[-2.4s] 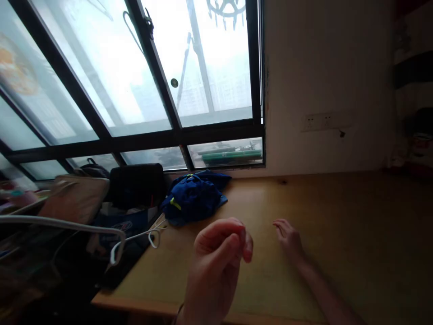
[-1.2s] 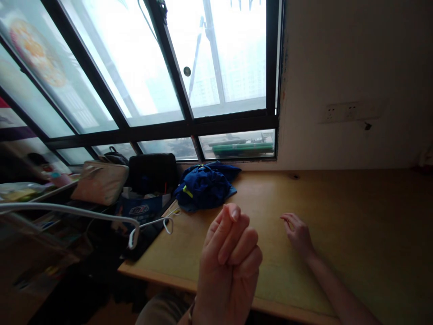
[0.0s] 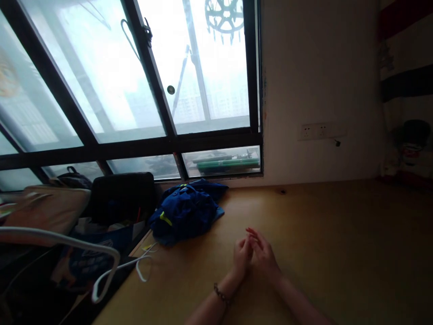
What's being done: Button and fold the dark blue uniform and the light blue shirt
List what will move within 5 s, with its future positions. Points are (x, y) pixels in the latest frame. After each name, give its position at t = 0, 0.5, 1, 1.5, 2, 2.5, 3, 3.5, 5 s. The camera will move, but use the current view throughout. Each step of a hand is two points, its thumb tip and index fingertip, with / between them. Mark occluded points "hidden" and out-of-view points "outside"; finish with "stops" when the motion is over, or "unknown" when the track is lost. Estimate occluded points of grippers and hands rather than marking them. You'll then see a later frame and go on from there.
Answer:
left hand: (249, 234)/(250, 245) (256, 248)/(257, 254) (260, 256)/(260, 253) (261, 265)/(260, 255) (262, 260)/(262, 265) (260, 257)/(263, 263) (261, 265)/(263, 266) (258, 265)/(263, 265) (258, 266)/(262, 268)
right hand: (255, 237)/(252, 228) (247, 247)/(244, 240) (250, 244)/(242, 243) (248, 252)/(244, 247) (247, 252)/(245, 252) (252, 243)/(244, 251) (251, 244)/(243, 252) stops

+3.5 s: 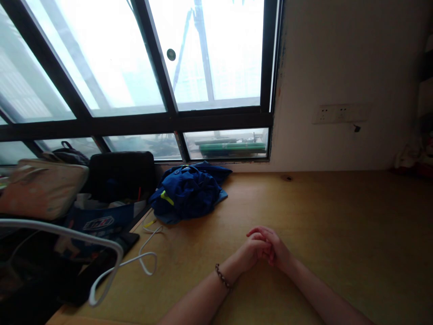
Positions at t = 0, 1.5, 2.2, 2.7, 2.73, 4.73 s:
dark blue uniform with reflective stripes: (189, 192) (189, 192) (189, 192) (189, 192) (189, 192) (320, 273)
left hand: (269, 249)/(274, 250) (268, 251)/(273, 252) (270, 249)/(273, 251) (270, 235)/(271, 239) (267, 233)/(268, 235) (263, 261)/(250, 236)
right hand: (259, 229)/(251, 236) (259, 229)/(250, 236) (259, 230)/(251, 237) (264, 224)/(254, 230) (263, 224)/(254, 228) unknown

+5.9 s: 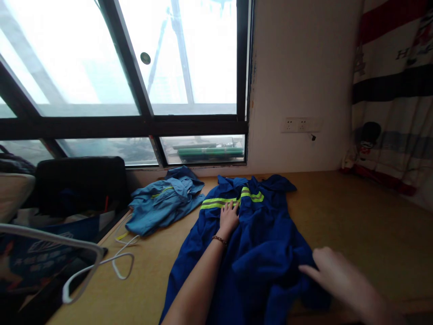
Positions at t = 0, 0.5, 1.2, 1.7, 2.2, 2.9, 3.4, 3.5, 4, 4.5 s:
dark blue uniform with reflective stripes: (250, 253) (250, 253) (250, 255) (243, 247) (243, 248) (248, 247) (244, 249) (243, 249) (241, 248) (239, 247)
left hand: (240, 213)/(238, 202) (237, 213)/(233, 203) (227, 215)/(231, 208) (226, 218)/(237, 212) (233, 215)/(238, 212) (239, 213)/(240, 213) (237, 208)/(235, 209) (236, 208)/(235, 209) (235, 208)/(234, 210) (235, 210)/(230, 206)
right hand: (299, 268)/(309, 274) (260, 223)/(260, 212) unknown

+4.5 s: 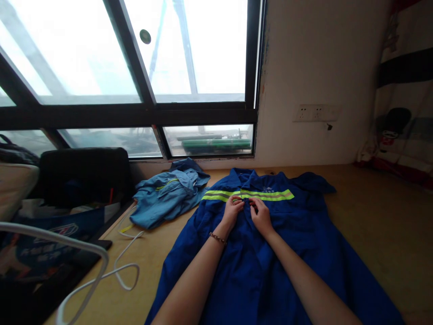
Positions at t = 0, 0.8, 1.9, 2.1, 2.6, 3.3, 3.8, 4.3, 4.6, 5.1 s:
left hand: (246, 203)/(240, 199) (246, 202)/(243, 191) (249, 219)/(251, 218) (248, 216)/(251, 217) (252, 217)/(248, 218) (250, 215)/(249, 217) (247, 215)/(243, 216) (250, 220)/(243, 215) (252, 220)/(246, 215) (252, 218)/(253, 203)
right hand: (253, 207)/(248, 199) (253, 213)/(250, 213) (261, 208)/(258, 209) (259, 205)/(254, 210) (254, 217)/(246, 214) (252, 217)/(250, 218) (252, 218)/(250, 217) (252, 213)/(252, 217) (254, 212)/(255, 219) (255, 232)/(259, 232)

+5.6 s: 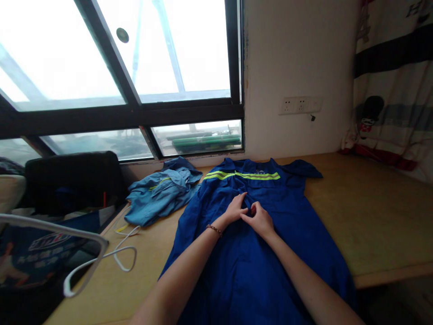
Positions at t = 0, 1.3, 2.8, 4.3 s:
left hand: (245, 208)/(247, 192) (243, 223)/(240, 222) (236, 216)/(233, 219) (241, 200)/(243, 193)
right hand: (243, 214)/(250, 210) (243, 216)/(240, 220) (237, 221)/(240, 217) (237, 221)/(241, 224)

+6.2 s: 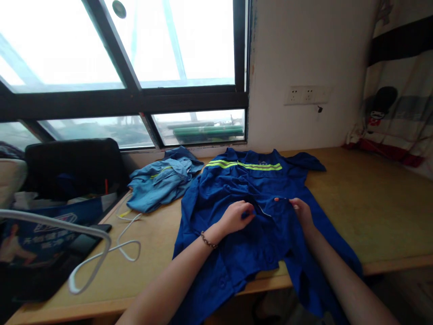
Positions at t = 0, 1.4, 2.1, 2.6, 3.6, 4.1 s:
dark blue uniform with reflective stripes: (254, 215) (247, 221) (246, 222) (248, 222) stops
left hand: (253, 218)/(255, 213) (248, 229)/(247, 225) (251, 231)/(250, 228) (251, 228)/(249, 227) (251, 226)/(248, 229) (248, 224)/(246, 218)
right hand: (285, 199)/(278, 202) (276, 217)/(269, 216) (256, 225)/(257, 212) (257, 229)/(257, 220) (252, 231)/(251, 226) (250, 230)/(250, 227)

